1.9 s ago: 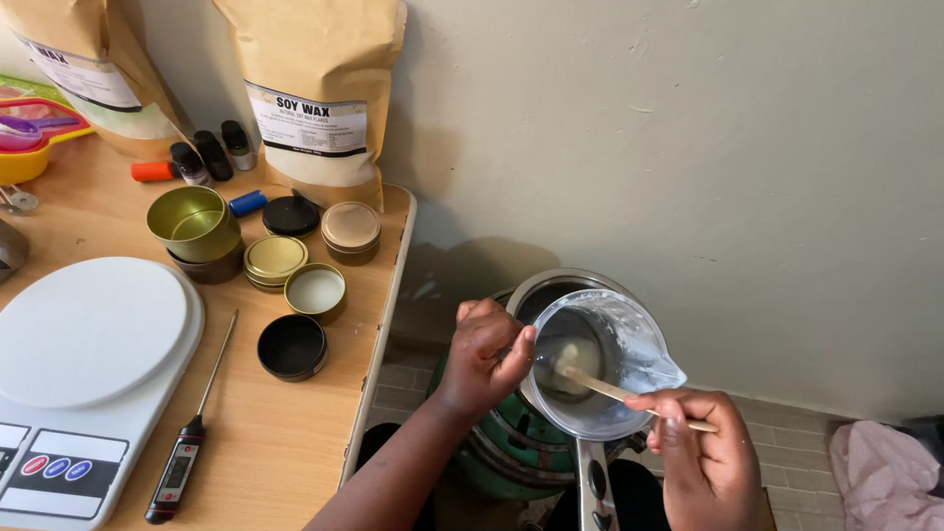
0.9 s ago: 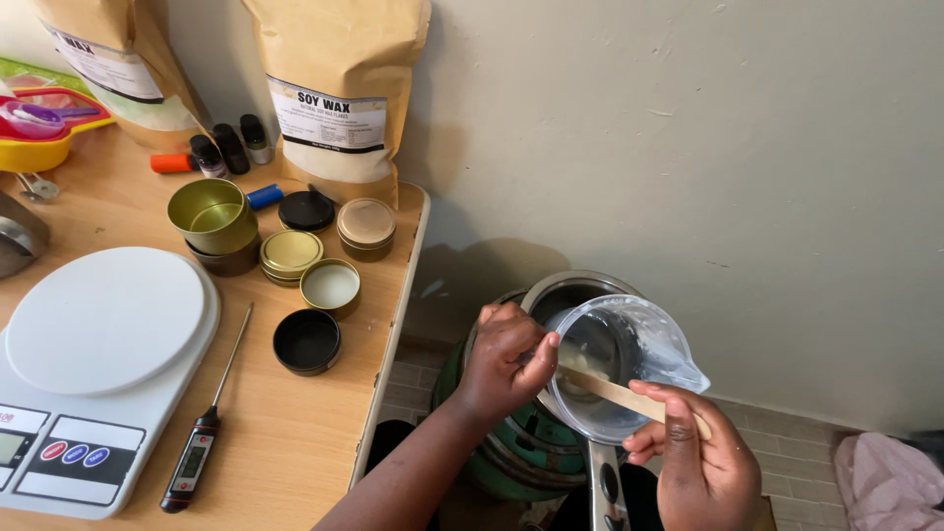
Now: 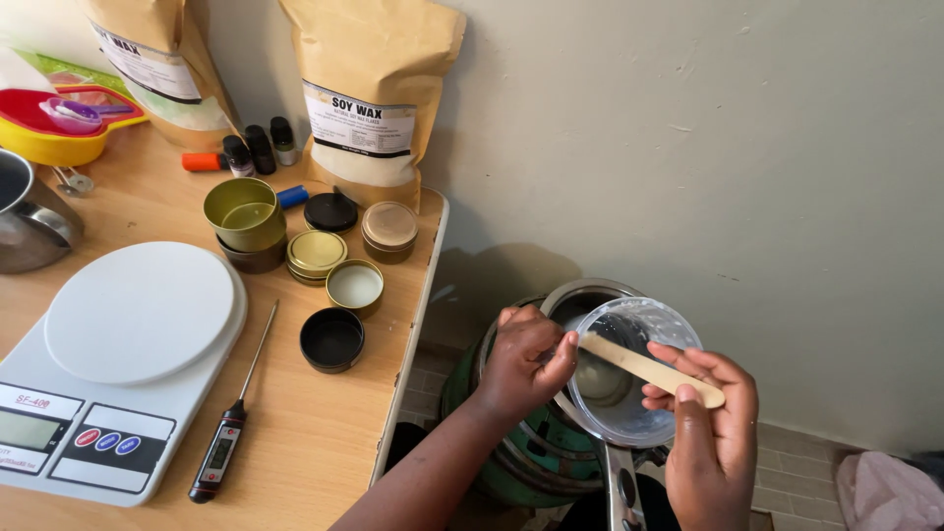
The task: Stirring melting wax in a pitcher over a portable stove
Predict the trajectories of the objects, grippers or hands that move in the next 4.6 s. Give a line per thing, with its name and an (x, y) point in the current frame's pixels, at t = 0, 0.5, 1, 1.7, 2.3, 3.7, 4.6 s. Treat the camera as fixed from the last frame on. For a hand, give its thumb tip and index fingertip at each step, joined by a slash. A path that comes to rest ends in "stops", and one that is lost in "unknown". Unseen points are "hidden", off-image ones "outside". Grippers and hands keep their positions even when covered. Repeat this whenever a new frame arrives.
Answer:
wooden stirring stick: (652, 370) (680, 387) (645, 391) (647, 367) (696, 381) (636, 371) (669, 405)
right hand: (681, 397)/(691, 354) (729, 399)/(739, 369) (675, 403)/(679, 368) (646, 405)/(648, 398) (730, 420)/(736, 410) (648, 395)/(636, 374) (697, 422)/(695, 399)

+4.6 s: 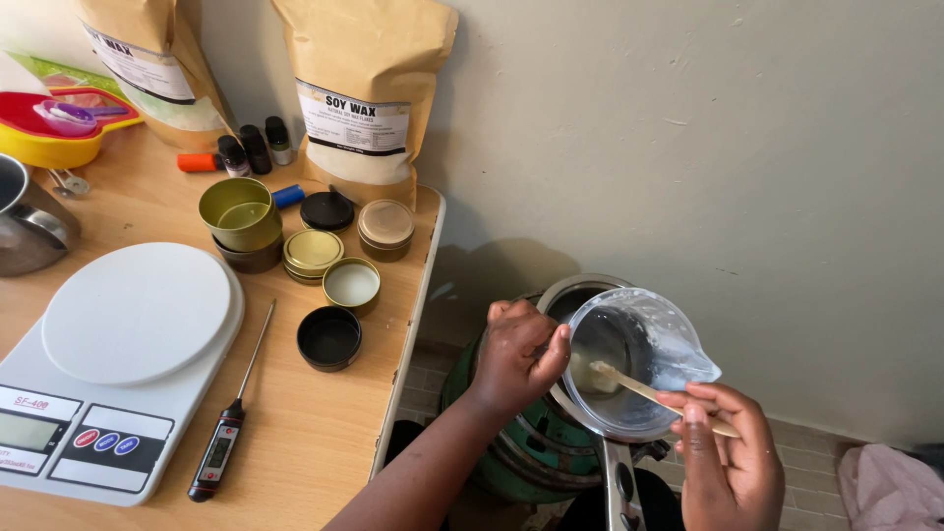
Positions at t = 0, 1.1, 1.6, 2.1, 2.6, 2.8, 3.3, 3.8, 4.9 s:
wooden stirring stick: (664, 400) (656, 403) (663, 406) (660, 375) (645, 406) (660, 408) (665, 370) (643, 382) (687, 384)
right hand: (692, 417)/(690, 394) (708, 415)/(685, 406) (698, 423)/(680, 410) (673, 422)/(671, 400) (680, 417)/(665, 405) (694, 415)/(674, 406) (679, 405)/(685, 386) (667, 401)/(661, 367) (699, 414)/(707, 411)

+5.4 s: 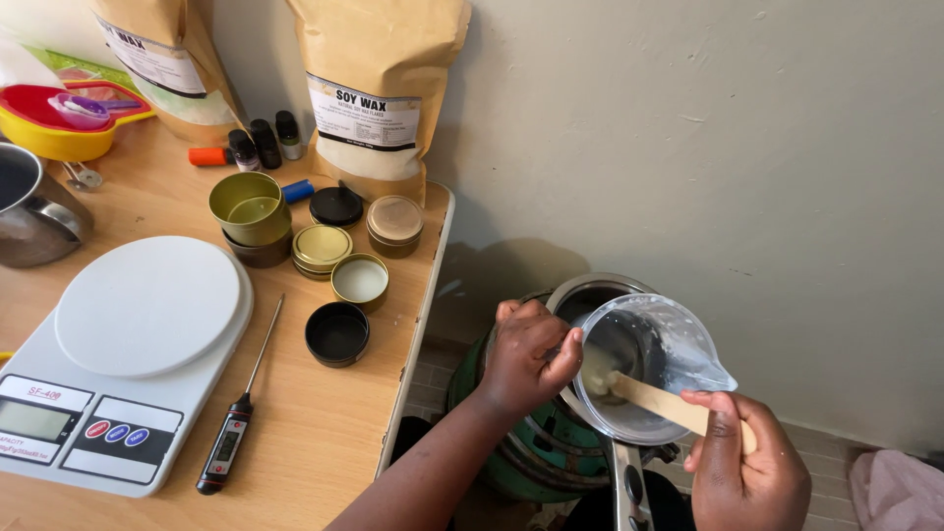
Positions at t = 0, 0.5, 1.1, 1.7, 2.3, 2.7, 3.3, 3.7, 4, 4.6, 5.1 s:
wooden stirring stick: (681, 412) (656, 381) (665, 411) (651, 371) (675, 404) (650, 393) (682, 390) (658, 400) (655, 382) (685, 402) (666, 401)
right hand: (718, 406)/(695, 410) (699, 392)/(677, 376) (698, 427)/(687, 423) (664, 400)/(654, 376) (700, 414)/(684, 404) (678, 405)/(655, 386) (700, 406)/(691, 391) (698, 406)/(671, 391) (689, 399)/(672, 373) (727, 417)/(702, 400) (703, 414)/(681, 400)

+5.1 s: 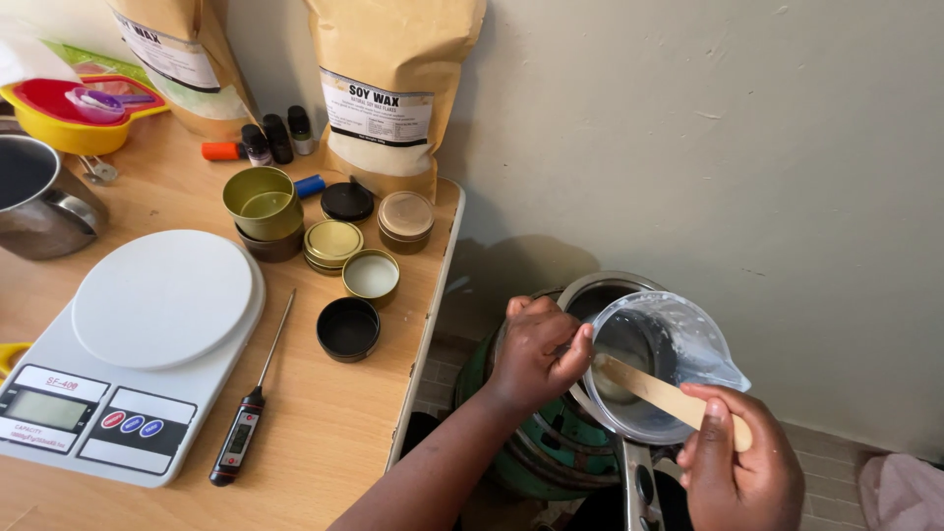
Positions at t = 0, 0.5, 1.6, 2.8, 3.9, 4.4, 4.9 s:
wooden stirring stick: (674, 400) (681, 380) (683, 387) (672, 406) (667, 393) (705, 395) (671, 410)
right hand: (712, 413)/(689, 399) (686, 421)/(680, 396) (692, 415)/(690, 402) (713, 414)/(698, 406) (702, 417)/(684, 400) (756, 413)/(739, 405) (710, 427)/(687, 409)

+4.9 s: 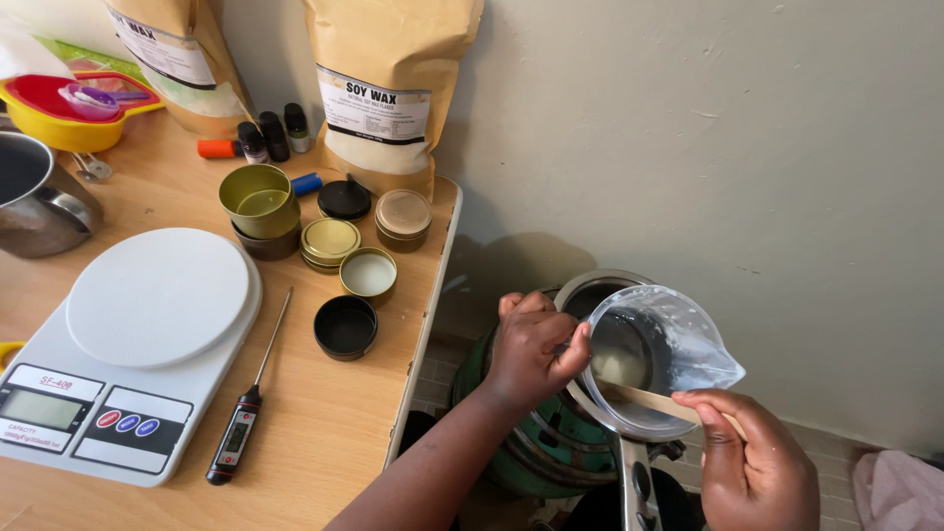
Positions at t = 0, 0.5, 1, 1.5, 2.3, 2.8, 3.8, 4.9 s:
clear plastic pitcher: (655, 358) (658, 357) (654, 346) (647, 331) (658, 360) (656, 357) (661, 363) (656, 357)
wooden stirring stick: (670, 407) (687, 372) (676, 397) (695, 388) (666, 395) (691, 392) (681, 378) (715, 412)
left hand: (586, 330)/(572, 349) (588, 330)/(576, 346) (583, 324)/(574, 335) (580, 316)/(570, 324) (587, 330)/(577, 347) (587, 333)/(572, 354) (588, 335)/(578, 353) (588, 336)/(584, 343)
right hand: (708, 423)/(686, 406) (711, 417)/(703, 390) (715, 415)/(694, 399) (742, 421)/(728, 401) (703, 407)/(680, 392) (729, 420)/(709, 393) (722, 404)/(707, 387) (771, 435)/(760, 429)

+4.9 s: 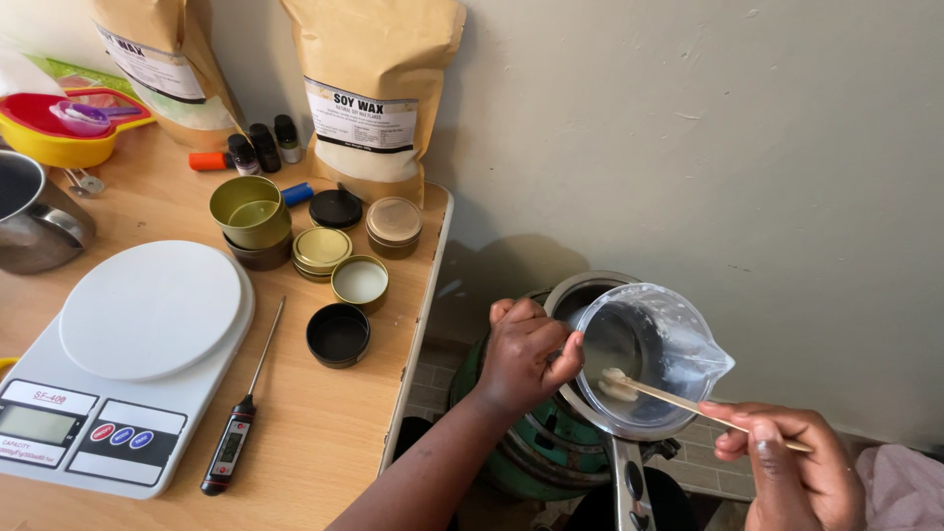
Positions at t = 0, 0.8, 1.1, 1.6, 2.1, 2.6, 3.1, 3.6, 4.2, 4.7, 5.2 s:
wooden stirring stick: (705, 410) (673, 384) (667, 391) (664, 411) (656, 417) (682, 410) (701, 432) (696, 407) (699, 410) (724, 426) (727, 427)
right hand: (761, 432)/(750, 426) (725, 407)/(711, 378) (708, 408)/(705, 371) (683, 416)/(681, 406) (670, 434)/(659, 424) (731, 434)/(710, 416) (784, 514)/(753, 472) (723, 436)/(712, 410) (786, 454)/(752, 431) (796, 480)/(749, 479) (779, 527)/(776, 485)

